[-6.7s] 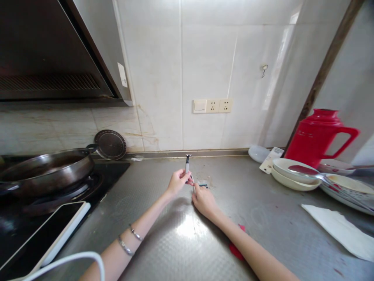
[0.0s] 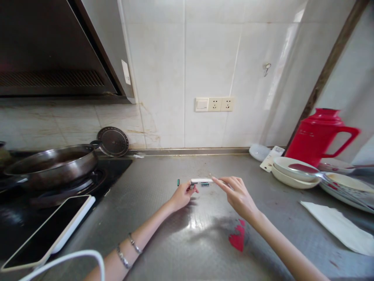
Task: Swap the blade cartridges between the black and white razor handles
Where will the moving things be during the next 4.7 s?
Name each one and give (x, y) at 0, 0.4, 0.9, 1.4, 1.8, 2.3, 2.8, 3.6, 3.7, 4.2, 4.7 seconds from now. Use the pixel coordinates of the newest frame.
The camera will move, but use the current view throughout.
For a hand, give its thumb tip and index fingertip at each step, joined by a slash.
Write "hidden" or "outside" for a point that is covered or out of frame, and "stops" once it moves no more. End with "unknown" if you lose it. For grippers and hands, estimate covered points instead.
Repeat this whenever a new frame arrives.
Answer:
white toothbrush: (209, 180) (208, 180) (210, 178) (209, 177) (211, 178) (209, 182) (213, 178) (215, 175) (214, 174) (212, 179) (208, 180)
left hand: (197, 188)/(197, 191) (196, 189)/(196, 190) (196, 188)/(197, 190) (197, 187)/(197, 192) (196, 188)/(196, 191) (196, 188)/(196, 191) (198, 190)/(194, 191) (199, 195)/(197, 187) (198, 194)/(197, 186) (195, 189)/(192, 183) (197, 196)/(197, 189)
right hand: (229, 187)/(214, 178) (229, 186)/(213, 177) (228, 186)/(214, 177) (227, 184)/(212, 176) (228, 185)/(213, 176) (226, 188)/(213, 179) (227, 187)/(216, 177) (225, 188)/(218, 176) (224, 188)/(217, 176) (221, 188)/(214, 179) (218, 187)/(211, 178)

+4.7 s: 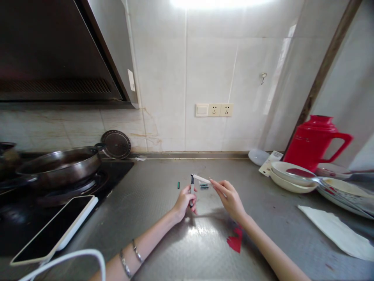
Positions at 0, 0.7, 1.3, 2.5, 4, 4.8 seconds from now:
black and silver razor handle: (192, 189) (189, 186) (186, 184) (185, 177) (190, 180) (190, 181)
white toothbrush: (207, 182) (204, 176) (204, 175) (202, 184) (202, 187) (199, 195)
left hand: (197, 197)/(197, 191) (194, 185)/(193, 192) (191, 184)/(189, 189) (188, 179)/(187, 188) (191, 182)/(191, 191) (192, 184)/(190, 191)
right hand: (216, 189)/(210, 180) (212, 182)/(206, 175) (211, 184)/(206, 175) (203, 190)/(201, 198) (202, 193)/(199, 202) (202, 199)/(199, 208)

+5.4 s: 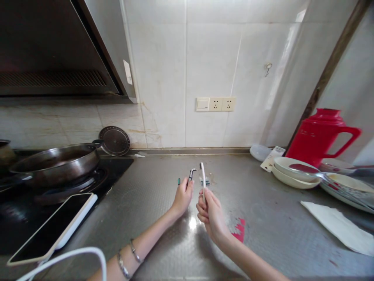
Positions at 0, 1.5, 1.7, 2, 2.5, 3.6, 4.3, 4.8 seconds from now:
black and silver razor handle: (190, 179) (193, 180) (192, 178) (192, 179) (194, 183) (191, 181) (193, 189) (194, 189)
white toothbrush: (204, 184) (202, 191) (202, 192) (213, 189) (217, 187) (206, 190) (202, 186) (203, 186)
right hand: (205, 191)/(201, 199) (201, 196)/(200, 207) (203, 200)/(199, 209) (215, 194)/(210, 199) (216, 204)/(218, 187) (209, 206)/(207, 189) stops

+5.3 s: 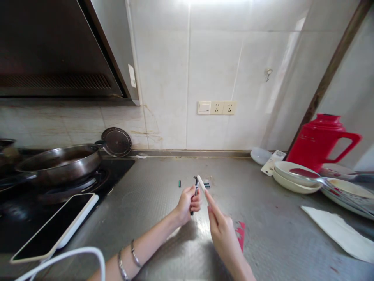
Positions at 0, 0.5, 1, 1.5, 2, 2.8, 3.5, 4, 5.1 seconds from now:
black and silver razor handle: (195, 192) (196, 193) (194, 184) (193, 182) (194, 182) (192, 182) (193, 183) (193, 183) (188, 189)
white toothbrush: (204, 189) (206, 189) (209, 199) (200, 198) (203, 191) (201, 198) (202, 197) (201, 199) (206, 165)
left hand: (198, 184)/(198, 192) (198, 184)/(200, 193) (197, 185)/(199, 187) (196, 185)/(197, 187) (196, 186)/(198, 188) (195, 184)/(196, 188) (196, 185)/(197, 190) (195, 186)/(197, 190) (194, 183)/(192, 187)
right hand: (209, 208)/(206, 192) (211, 211)/(209, 194) (210, 209)/(203, 207) (202, 208)/(197, 213) (203, 202)/(199, 207) (201, 208)/(197, 213) (203, 206)/(199, 211) (203, 208)/(199, 213) (207, 169)/(205, 169)

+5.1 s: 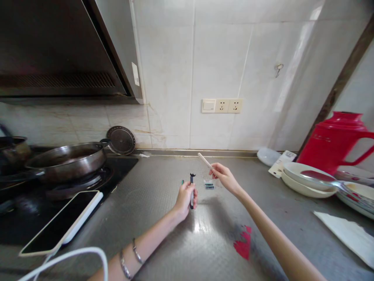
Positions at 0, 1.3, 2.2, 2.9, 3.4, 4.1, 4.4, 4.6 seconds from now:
white toothbrush: (210, 165) (204, 181) hidden (206, 182) (206, 181) (207, 181) (205, 181) (208, 180)
left hand: (197, 183)/(195, 187) (195, 188)/(195, 191) (195, 190)/(196, 192) (195, 190)/(196, 192) (196, 188)/(196, 191) stops
right hand: (211, 170)/(209, 170) (204, 182)/(207, 188) unknown

